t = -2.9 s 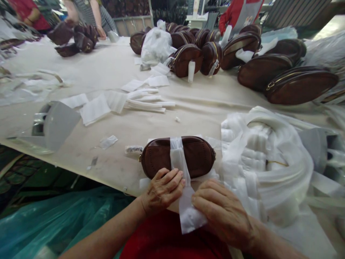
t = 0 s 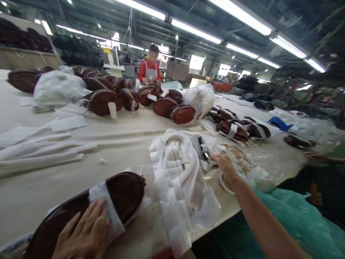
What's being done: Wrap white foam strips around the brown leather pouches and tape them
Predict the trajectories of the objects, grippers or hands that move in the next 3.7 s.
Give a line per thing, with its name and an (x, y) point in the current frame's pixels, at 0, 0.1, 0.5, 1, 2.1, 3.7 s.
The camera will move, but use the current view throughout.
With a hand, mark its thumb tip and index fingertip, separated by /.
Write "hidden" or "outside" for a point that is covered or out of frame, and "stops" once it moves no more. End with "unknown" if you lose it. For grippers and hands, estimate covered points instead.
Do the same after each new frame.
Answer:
white foam strip: hidden hidden hidden (110, 211) (103, 215) (101, 213)
piece of clear tape: hidden hidden (220, 166) (220, 183) (95, 196) hidden

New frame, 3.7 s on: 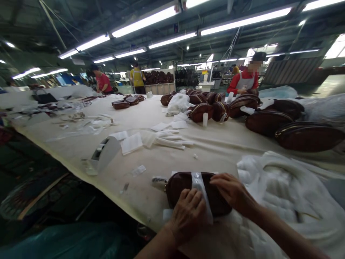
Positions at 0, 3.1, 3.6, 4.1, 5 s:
brown leather pouch: (198, 194) hidden (204, 200) stops
brown hang tag with string: hidden hidden (336, 256) (259, 231) outside

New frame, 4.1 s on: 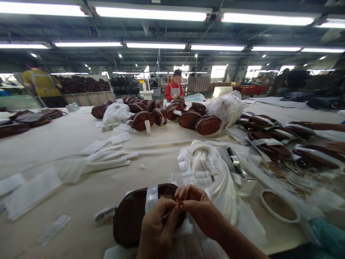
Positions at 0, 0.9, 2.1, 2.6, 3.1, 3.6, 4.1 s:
brown hang tag with string: (180, 214) (209, 232) outside (113, 258) outside (115, 258) (117, 256)
right hand: (184, 203)/(183, 200) (204, 234)/(198, 238) outside (113, 247)/(119, 249) (112, 250)/(118, 248) (113, 252)/(119, 248) (116, 246)/(122, 245)

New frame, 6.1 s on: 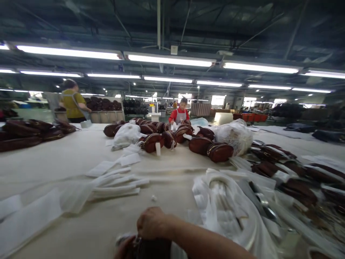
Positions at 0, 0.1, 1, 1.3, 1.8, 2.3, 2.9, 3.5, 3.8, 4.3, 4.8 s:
brown leather pouch: (152, 248) outside outside outside outside stops
right hand: (139, 238)/(137, 237) (139, 241)/(136, 241) (138, 243)/(135, 255) (138, 242)/(136, 254) (137, 242)/(134, 251) (130, 249)/(124, 257) (128, 249)/(127, 251) (130, 248)/(127, 250) (126, 255)/outside (129, 246)/(128, 254) (125, 246)/(124, 251)

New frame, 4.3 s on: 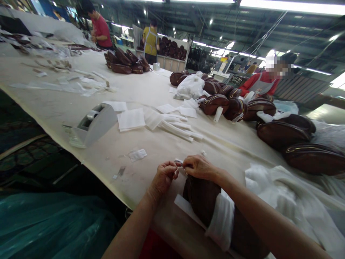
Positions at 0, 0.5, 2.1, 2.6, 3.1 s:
brown hang tag with string: (174, 172) (177, 169) (183, 167) (177, 163) (171, 160)
left hand: (176, 169)/(174, 170) (185, 172)/(179, 166) unknown
right hand: (187, 169)/(185, 172) (185, 167)/(182, 168) (192, 164)/(192, 170) unknown

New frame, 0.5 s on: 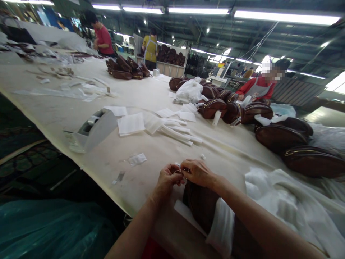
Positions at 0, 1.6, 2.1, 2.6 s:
brown hang tag with string: (177, 173) (182, 172) (176, 168) (171, 165)
right hand: (184, 171)/(182, 173) (191, 169)/(191, 175) unknown

